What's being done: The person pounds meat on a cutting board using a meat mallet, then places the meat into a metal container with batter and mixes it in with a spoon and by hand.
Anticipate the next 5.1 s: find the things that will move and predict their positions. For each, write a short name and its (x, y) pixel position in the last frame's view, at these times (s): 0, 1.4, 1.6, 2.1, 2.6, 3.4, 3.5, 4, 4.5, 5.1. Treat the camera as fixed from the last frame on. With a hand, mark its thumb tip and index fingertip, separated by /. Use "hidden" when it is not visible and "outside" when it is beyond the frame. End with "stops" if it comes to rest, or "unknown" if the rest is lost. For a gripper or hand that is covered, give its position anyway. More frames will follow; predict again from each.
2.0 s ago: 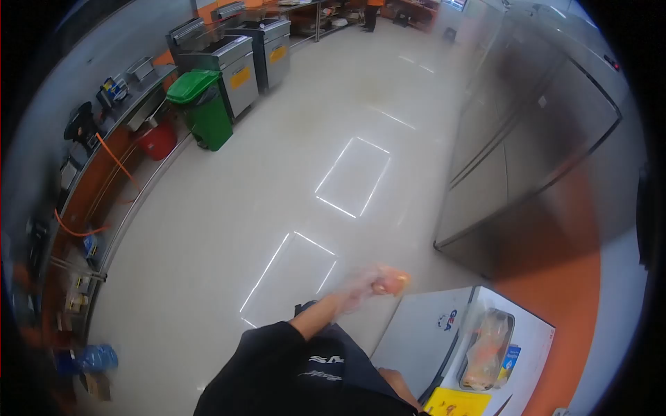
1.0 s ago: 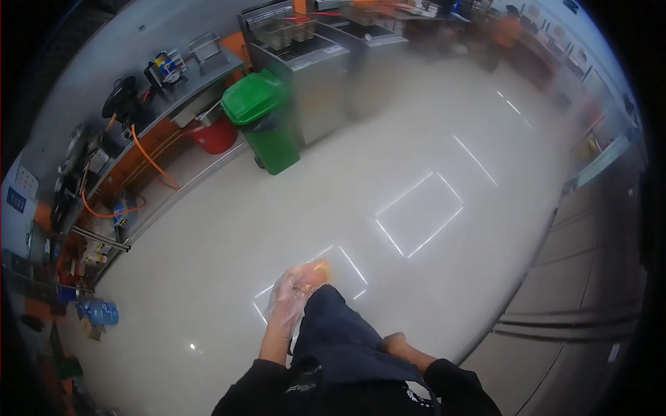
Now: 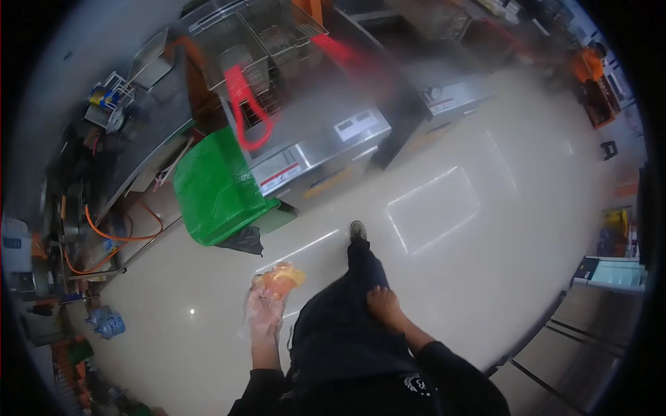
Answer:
raw chicken piece with yellow skin: (282, 279) (332, 259) (329, 291) (362, 398) outside outside outside outside outside outside
left hand: (262, 286)/(264, 280) (310, 258)/(323, 255) (315, 303)/(330, 301) outside outside outside outside outside outside outside
right hand: (373, 300)/(374, 300) (365, 316)/(366, 313) (350, 353)/(350, 350) (304, 413)/(302, 413) outside outside outside outside outside outside

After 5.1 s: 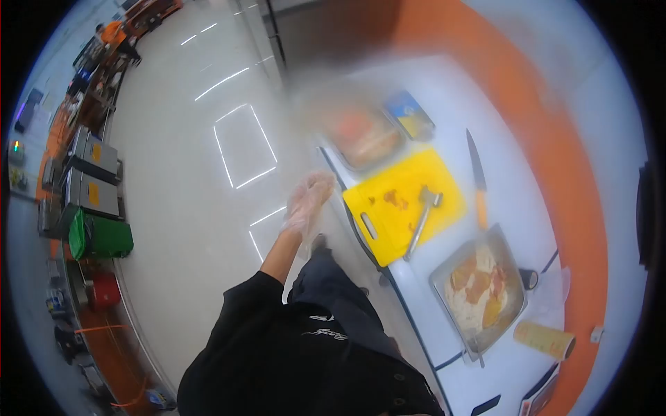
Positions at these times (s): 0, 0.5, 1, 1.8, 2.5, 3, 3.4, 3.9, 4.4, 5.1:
left hand: (326, 182)/(325, 175) (172, 212)/(175, 208) unknown
right hand: (381, 339)/(385, 346) (115, 310)/(113, 307) unknown

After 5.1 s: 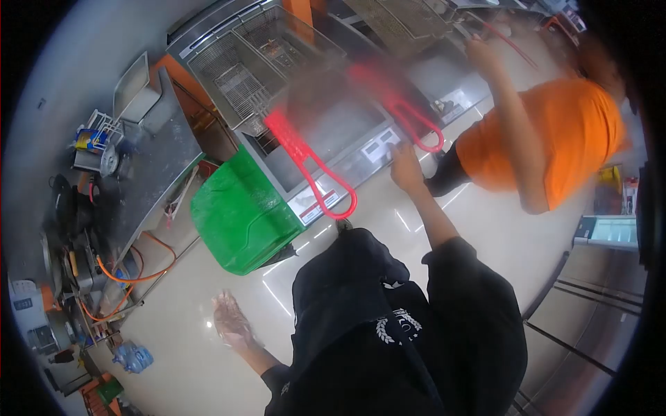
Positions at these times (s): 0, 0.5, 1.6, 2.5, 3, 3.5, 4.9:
left hand: (216, 308)/(216, 298) (220, 289)/(217, 277) (236, 279)/(244, 267) outside outside outside outside
right hand: (397, 164)/(391, 144) (397, 162)/(391, 146) (369, 365)/(371, 365) (242, 394)/(240, 394) outside outside outside

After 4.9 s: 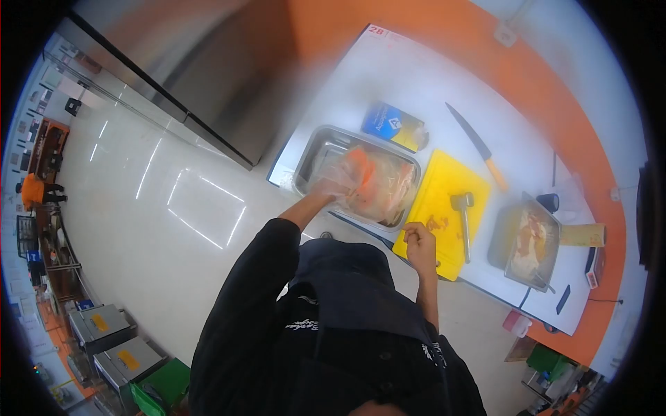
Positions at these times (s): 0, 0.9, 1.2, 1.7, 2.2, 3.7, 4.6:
clear plastic bag of raw chicken: (364, 179) (358, 181) (357, 180) (357, 183) (358, 183) (358, 182) (330, 169)
left hand: (354, 179)/(353, 174) (337, 170)/(336, 164) (353, 175)/(354, 165) (337, 180)/(335, 169) (336, 176)/(335, 168) (281, 165)/(288, 161) (399, 180)/(394, 164)
right hand: (412, 233)/(405, 229) (413, 239)/(411, 232) (382, 355)/(413, 351) (347, 342)/(381, 337) (314, 321)/(357, 321) (370, 205)/(376, 205) (425, 272)/(427, 274)

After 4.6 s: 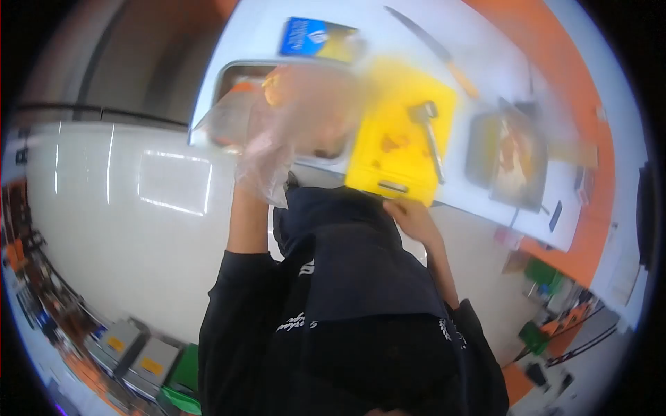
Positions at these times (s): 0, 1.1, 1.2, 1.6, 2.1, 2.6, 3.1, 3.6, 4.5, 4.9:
metal meat mallet: (430, 135) (443, 143) (447, 153) (445, 162) (428, 144) (426, 140) (450, 140) (424, 102) (424, 128) (421, 141)
raw chicken fillet: (302, 96) (384, 116) (378, 115) (385, 111) (392, 118) (394, 117) (395, 115) (395, 110) (391, 110) (390, 105)
left hand: (310, 101)/(304, 83) (424, 110)/(409, 119) (422, 107)/(405, 115) (423, 116)/(415, 126) (424, 130)/(415, 139) (430, 120)/(420, 130) (428, 103)/(420, 98) (410, 110)/(402, 97) (389, 101)/(381, 95) (394, 89)/(381, 87)
right hand: (388, 207)/(392, 208) (453, 177)/(440, 176) (461, 186)/(441, 190) (448, 203)/(427, 200) (419, 180)/(398, 177) (422, 180)/(414, 176) (459, 169)/(442, 174) (442, 131)/(430, 141) (442, 151)/(434, 159) (441, 163)/(432, 167)

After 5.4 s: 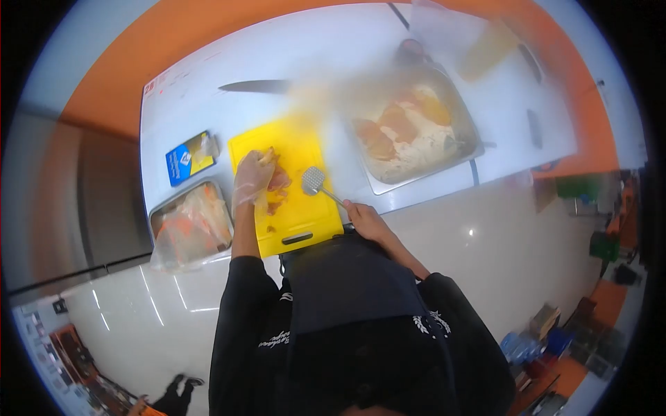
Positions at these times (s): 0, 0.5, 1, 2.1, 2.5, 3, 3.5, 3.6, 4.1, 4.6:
metal meat mallet: (324, 190) hidden hidden (188, 233) (185, 232) (190, 229) (302, 173) (321, 171) (333, 168) (325, 174)
raw chicken fillet: (276, 174) (391, 123) (398, 122) stops
small raw chicken fillet: hidden hidden hidden hidden hidden (131, 251) (252, 179) (274, 170) (283, 162) (283, 164)
left hand: (276, 153)/(264, 162) (395, 117)/(393, 105) (316, 116)/(303, 99) (192, 233)/(188, 230) (184, 243)/(182, 238) (124, 255)/(128, 247) (244, 175)/(253, 175) (268, 165)/(275, 170) (283, 155)/(273, 149) (287, 156)/(285, 158)
right hand: (346, 201)/(353, 217) (346, 200)/(350, 214) (350, 201)/(352, 209) (205, 239)/(222, 241) (200, 242)/(210, 240) (206, 234)/(217, 237) (321, 197)/(322, 216) (341, 195)/(339, 215) (355, 191)/(352, 209) (348, 195)/(346, 211)

